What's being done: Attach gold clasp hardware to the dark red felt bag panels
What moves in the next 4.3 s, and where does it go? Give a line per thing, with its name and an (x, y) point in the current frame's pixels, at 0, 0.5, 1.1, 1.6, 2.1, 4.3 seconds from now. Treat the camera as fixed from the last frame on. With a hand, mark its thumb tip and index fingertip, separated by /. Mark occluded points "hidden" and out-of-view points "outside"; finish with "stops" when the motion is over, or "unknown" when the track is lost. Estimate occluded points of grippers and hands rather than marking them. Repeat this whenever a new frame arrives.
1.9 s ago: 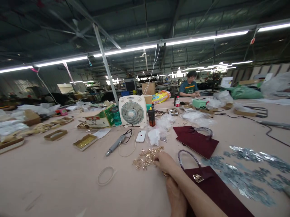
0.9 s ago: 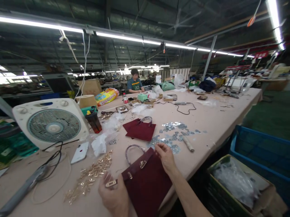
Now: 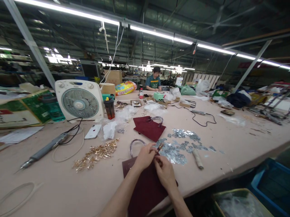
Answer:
dark red bag panel with handle, straps and beige backing: (147, 186) (148, 184) (148, 184) (148, 184) (147, 183) (143, 216)
small gold clasp fitting: (159, 155) (155, 152) (154, 153) (153, 152) hidden hidden
left hand: (152, 152)/(157, 145) (152, 159)/(146, 153) (154, 161)/(145, 153) (154, 159)/(145, 153) (153, 159)/(146, 154) (122, 165)/(128, 154)
right hand: (156, 159)/(154, 158) (156, 152)/(156, 153) (155, 154)/(155, 154) (155, 154)/(153, 152) (153, 155)/(151, 152) (169, 178)/(169, 162)

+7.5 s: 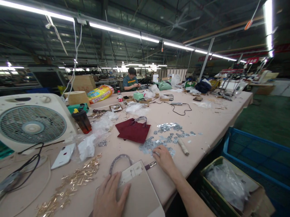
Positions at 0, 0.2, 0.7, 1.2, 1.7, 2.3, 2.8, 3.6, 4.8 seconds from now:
dark red bag panel with handle, straps and beige backing: (137, 194) (138, 193) (131, 208) (127, 212) (129, 214) outside outside (130, 215) (136, 201)
silver oblong backing plate: hidden hidden hidden (155, 149) (156, 149) (154, 152) (153, 154) (153, 152) (145, 165)
left hand: (125, 186)/(119, 174) (125, 186)/(120, 174) (125, 189)/(119, 176) (144, 180)/(138, 171) (145, 182)/(138, 176) (143, 182)/(138, 176) (143, 181)/(139, 175) (143, 180)/(140, 173) (144, 173)/(144, 172)
right hand: (155, 154)/(152, 153) (155, 154)/(153, 154) (153, 156)/(154, 156) (157, 152)/(155, 149) (157, 152)/(156, 149) (155, 154)/(154, 151) (155, 155)/(153, 154) (155, 154)/(153, 153) (148, 162)/(144, 164)

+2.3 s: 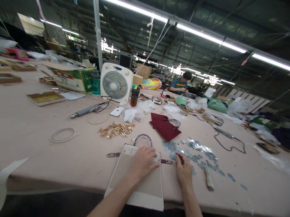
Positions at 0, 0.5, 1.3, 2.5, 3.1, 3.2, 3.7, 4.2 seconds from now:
dark red bag panel with handle, straps and beige backing: (137, 175) (138, 176) (140, 176) (148, 172) (147, 172) (147, 172) (145, 172) (144, 172)
silver oblong backing plate: (177, 154) (176, 154) (179, 152) (171, 154) (172, 153) (171, 153) (165, 155) (163, 155)
left hand: (158, 166)/(157, 158) (158, 165)/(158, 158) (158, 165)/(159, 158) (162, 161)/(162, 160) (163, 160)/(162, 159) (163, 162)/(163, 157) (162, 163)/(162, 154) (159, 162)/(162, 154)
right hand: (178, 157)/(177, 154) (177, 157)/(175, 155) (178, 156)/(175, 154) (169, 156)/(164, 155) (170, 156)/(167, 156) (169, 157)/(166, 157) (164, 157)/(161, 157) (161, 159)/(160, 156)

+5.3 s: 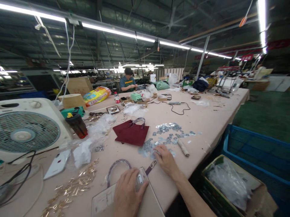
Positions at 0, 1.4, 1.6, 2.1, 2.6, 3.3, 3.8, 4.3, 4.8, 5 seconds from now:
dark red bag panel with handle, straps and beige backing: (129, 205) outside outside (144, 213) outside outside outside outside outside outside
silver oblong backing plate: hidden hidden hidden (159, 150) (118, 190) (120, 199) (119, 202) (117, 203) (113, 212) (114, 214)
left hand: (144, 181)/(139, 172) (129, 186)/(124, 174) (118, 200)/(113, 185) (126, 212)/(117, 191) outside/(114, 202) outside/(114, 210) (116, 216)/(115, 212) (119, 216)/(115, 211) outside/(113, 203) (125, 216)/(112, 203)
right hand: (157, 152)/(153, 149) (156, 155)/(155, 155) (157, 155)/(155, 151) (160, 152)/(159, 149) (118, 193)/(117, 189) (119, 199)/(117, 196) (118, 201)/(115, 199) (118, 202)/(117, 200) (112, 216)/outside (117, 209)/(116, 212)

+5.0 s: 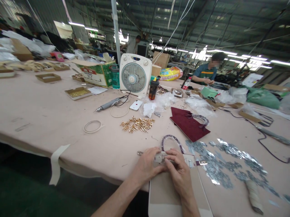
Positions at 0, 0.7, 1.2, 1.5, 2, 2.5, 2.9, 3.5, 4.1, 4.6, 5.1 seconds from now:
dark red bag panel with handle, straps and beige backing: (174, 187) (175, 186) (175, 186) (178, 184) (179, 177) (178, 174) (181, 182) (180, 182) (179, 182) (179, 183) (177, 183)
small silver lock washer plate: hidden hidden hidden hidden hidden hidden hidden hidden (220, 155) (216, 155) (181, 160)
left hand: (166, 169)/(162, 152) (162, 166)/(163, 152) (161, 166)/(163, 152) (163, 167)/(163, 152) (164, 160)/(161, 148) (164, 161)/(162, 149) (164, 163)/(165, 150) stops
right hand: (167, 160)/(165, 160) (163, 158)/(160, 156) (163, 158)/(161, 153) (193, 161)/(187, 155) (254, 180)/(240, 170) (200, 148)/(207, 141) (202, 152)/(201, 149) (215, 154)/(215, 153) (221, 155)/(219, 154) (219, 156)/(217, 155) (187, 159)/(183, 160)

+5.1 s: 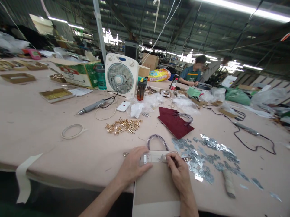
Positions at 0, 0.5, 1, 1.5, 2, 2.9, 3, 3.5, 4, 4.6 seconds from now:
left hand: (149, 165)/(150, 153) (149, 165)/(149, 152) (149, 166)/(149, 153) (149, 165)/(149, 152) (157, 166)/(159, 160) (161, 167)/(160, 163) (161, 167)/(160, 163) (157, 159)/(160, 156) (159, 156)/(160, 158) (158, 156)/(161, 157)

